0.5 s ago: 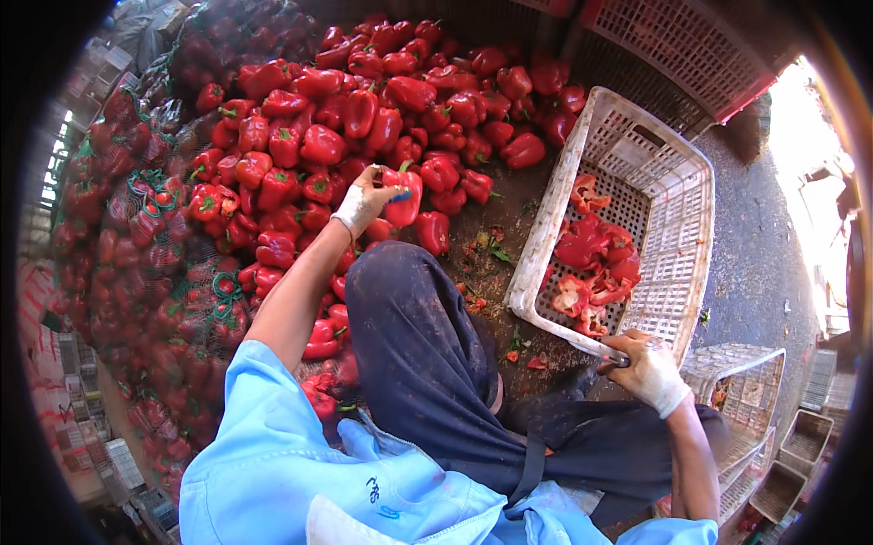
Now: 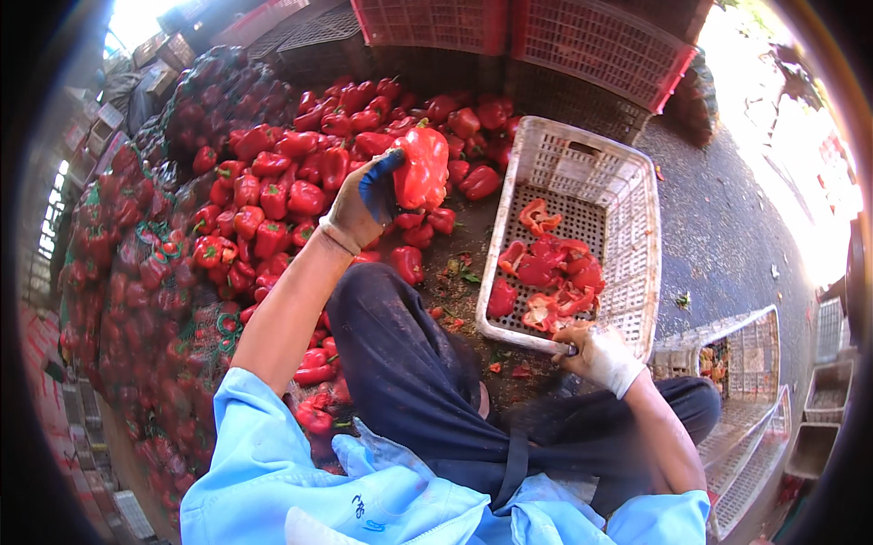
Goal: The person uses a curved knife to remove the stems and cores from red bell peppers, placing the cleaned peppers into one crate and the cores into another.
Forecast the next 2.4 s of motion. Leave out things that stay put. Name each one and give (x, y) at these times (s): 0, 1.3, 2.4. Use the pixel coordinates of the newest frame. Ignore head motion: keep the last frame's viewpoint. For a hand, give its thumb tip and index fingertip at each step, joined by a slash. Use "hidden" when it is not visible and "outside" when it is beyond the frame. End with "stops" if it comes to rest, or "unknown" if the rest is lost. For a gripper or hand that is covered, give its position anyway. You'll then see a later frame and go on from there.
red bell pepper: (421, 168) (550, 229) (574, 260)
curved knife: (567, 350) (569, 283) (635, 240)
left hand: (391, 152)/(420, 145) (551, 228)/(533, 199) (557, 250)/(562, 223)
right hand: (565, 359)/(564, 343) (564, 303)/(561, 281) (615, 252)/(611, 247)

